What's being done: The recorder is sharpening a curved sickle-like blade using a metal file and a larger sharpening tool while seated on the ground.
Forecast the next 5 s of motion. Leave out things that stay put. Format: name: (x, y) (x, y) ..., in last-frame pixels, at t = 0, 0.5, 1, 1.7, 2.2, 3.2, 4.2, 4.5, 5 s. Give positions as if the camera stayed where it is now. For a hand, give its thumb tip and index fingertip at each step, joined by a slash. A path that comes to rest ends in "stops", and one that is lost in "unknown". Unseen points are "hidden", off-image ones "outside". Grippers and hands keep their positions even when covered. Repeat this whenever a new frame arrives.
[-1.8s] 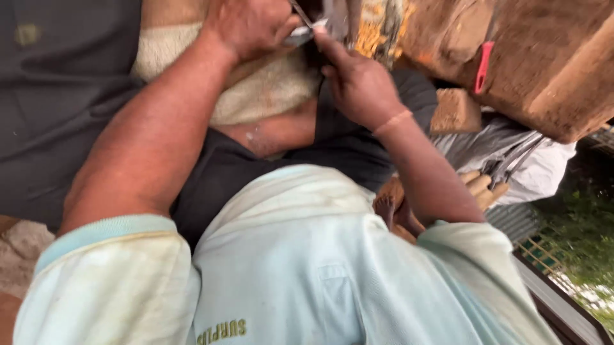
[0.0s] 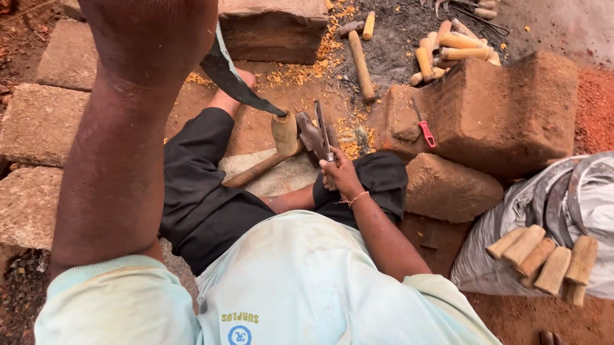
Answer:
curved sickle with wooden handle: hidden hidden (249, 80) (142, 96) (184, 90) (157, 98) (244, 114) (269, 128) (362, 148)
large metal file with wooden handle: (324, 142) (320, 145) (321, 146) (355, 142) (373, 140) (374, 136) (367, 146) (346, 146) (336, 146)
right hand: (322, 164)/(325, 147) (318, 164)/(321, 149) (324, 163)/(315, 155) (359, 193)/(339, 157) (391, 196)/(356, 158) (377, 194)/(357, 158) (389, 165)/(358, 149) (366, 144)/(337, 144) (349, 144)/(327, 144)

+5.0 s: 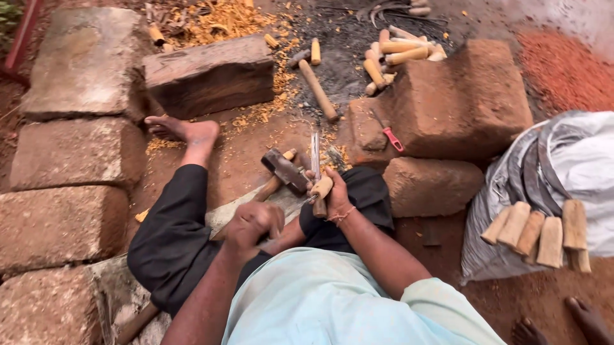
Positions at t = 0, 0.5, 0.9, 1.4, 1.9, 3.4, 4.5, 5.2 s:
curved sickle with wooden handle: (288, 209) (275, 177) (246, 182) (237, 163) (256, 188) stops
large metal file with wooden handle: (317, 174) (324, 174) (327, 167) (334, 143) (328, 150) (339, 149) (339, 152) (336, 157)
left hand: (257, 215)/(271, 235) (293, 185)/(281, 190) (274, 179)/(267, 183) (266, 147)/(259, 148) (296, 158)/(284, 156) (160, 207)/(146, 212) (147, 284)/(140, 280) (230, 248)/(214, 238)
right hand: (328, 168)/(307, 174) (339, 167)/(315, 172) (340, 164)/(318, 168) (341, 148)/(325, 149) (329, 152)/(319, 153) (341, 151)/(332, 152) (340, 153)/(331, 155) (338, 158)/(329, 159)

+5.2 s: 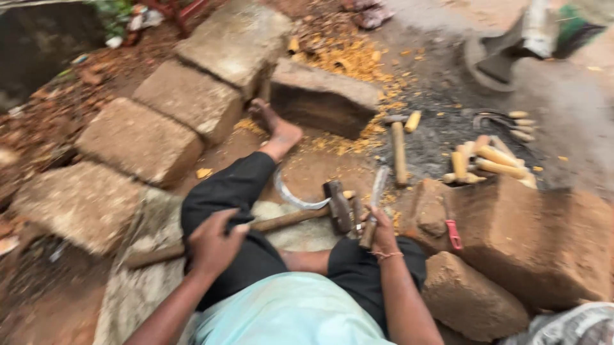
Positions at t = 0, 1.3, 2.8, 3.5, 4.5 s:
large metal file with wooden handle: (374, 206) (382, 206) (386, 202) (387, 201) (382, 199)
left hand: (242, 227)/(234, 211) (333, 292)/(347, 275) (304, 242)/(296, 231) (322, 262)/(324, 248) (285, 196)/(250, 149)
right hand: (375, 208)/(366, 205) (382, 209)/(375, 207) (387, 204)/(380, 203) (388, 204)/(379, 202) (379, 203)/(375, 200)

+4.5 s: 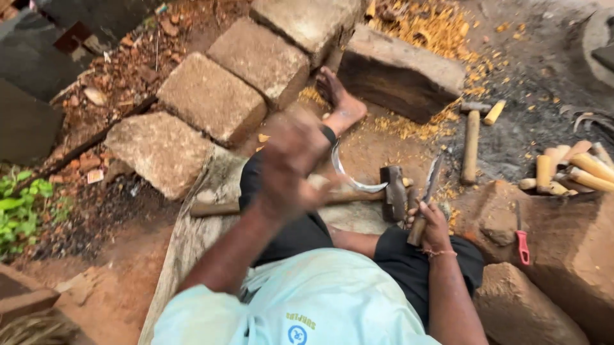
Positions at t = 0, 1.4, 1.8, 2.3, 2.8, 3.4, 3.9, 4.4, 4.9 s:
large metal file with wooden handle: (426, 199) (433, 205) (432, 230) (423, 216) (422, 221) (417, 182) (399, 186) (399, 192) (400, 176)
left hand: (346, 183)/(322, 128) (330, 171)/(325, 142) (375, 167)/(368, 165) (371, 187)/(358, 183) (368, 173)/(359, 169) (374, 173)/(365, 172) (379, 174)/(364, 173) (378, 180)/(365, 175) (377, 175)/(364, 174)
right hand: (423, 204)/(417, 199) (416, 222)/(421, 214) (424, 256)/(427, 237) (419, 243)/(422, 225) (419, 247)/(420, 232) (422, 214)/(427, 192) (412, 213)/(409, 191) (413, 223)/(410, 199) (411, 201)/(409, 178)

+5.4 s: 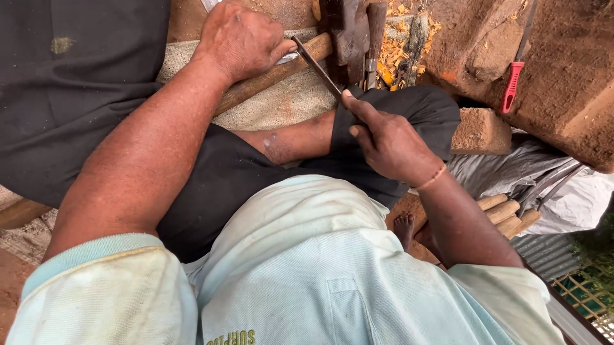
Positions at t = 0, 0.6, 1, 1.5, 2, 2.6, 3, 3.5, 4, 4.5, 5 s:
curved sickle with wooden handle: (251, 46) (260, 50) (260, 51) (260, 50) (259, 53) (254, 55) (255, 56) (260, 55) (255, 57) (257, 53) (245, 53)
large metal file with wooden handle: (328, 80) (342, 64) (332, 89) (300, 57) (310, 45) (315, 82) (316, 85) (324, 94) (297, 65) (294, 57) (312, 92)
left hand: (293, 45)/(270, 43) (283, 42)/(265, 41) (289, 43)/(267, 44) (286, 48)/(270, 44) (277, 50)/(262, 46) (284, 50)/(264, 49) (285, 54)/(265, 50) (290, 52)/(269, 47) (288, 56)/(264, 52) (289, 53)/(270, 49) (281, 55)/(265, 50)
right hand: (352, 126)/(345, 85) (363, 121)/(364, 72) (354, 136)/(350, 97) (319, 96)/(316, 58) (326, 105)/(319, 65) (338, 129)/(329, 91) (337, 132)/(330, 92) (340, 141)/(333, 101) (314, 109)/(308, 69) (317, 107)/(312, 70) (328, 137)/(322, 95)

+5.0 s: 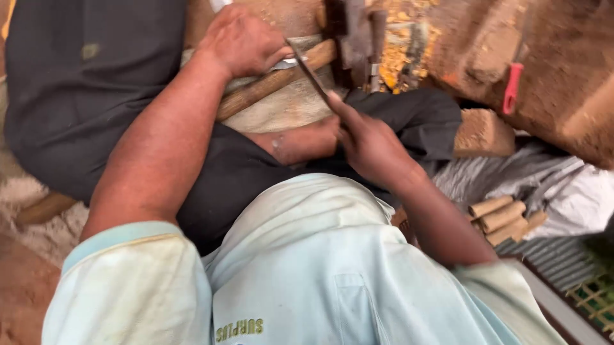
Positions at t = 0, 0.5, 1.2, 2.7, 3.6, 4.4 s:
curved sickle with wooden handle: (254, 52) (262, 54) (266, 54) (271, 54) (264, 57) (264, 57)
large metal file with wooden handle: (319, 84) (319, 84) (296, 49) (324, 72) (300, 54) (298, 55)
left hand: (288, 52)/(273, 49) (293, 51)/(271, 47) (292, 50)/(272, 49) (302, 49)/(277, 41) (296, 53)/(272, 48) (293, 53)/(271, 50)
right hand: (336, 128)/(329, 87) (332, 125)/(324, 88) (326, 94)/(319, 60) (349, 119)/(338, 77) (330, 99)/(321, 58) (324, 97)/(314, 58)

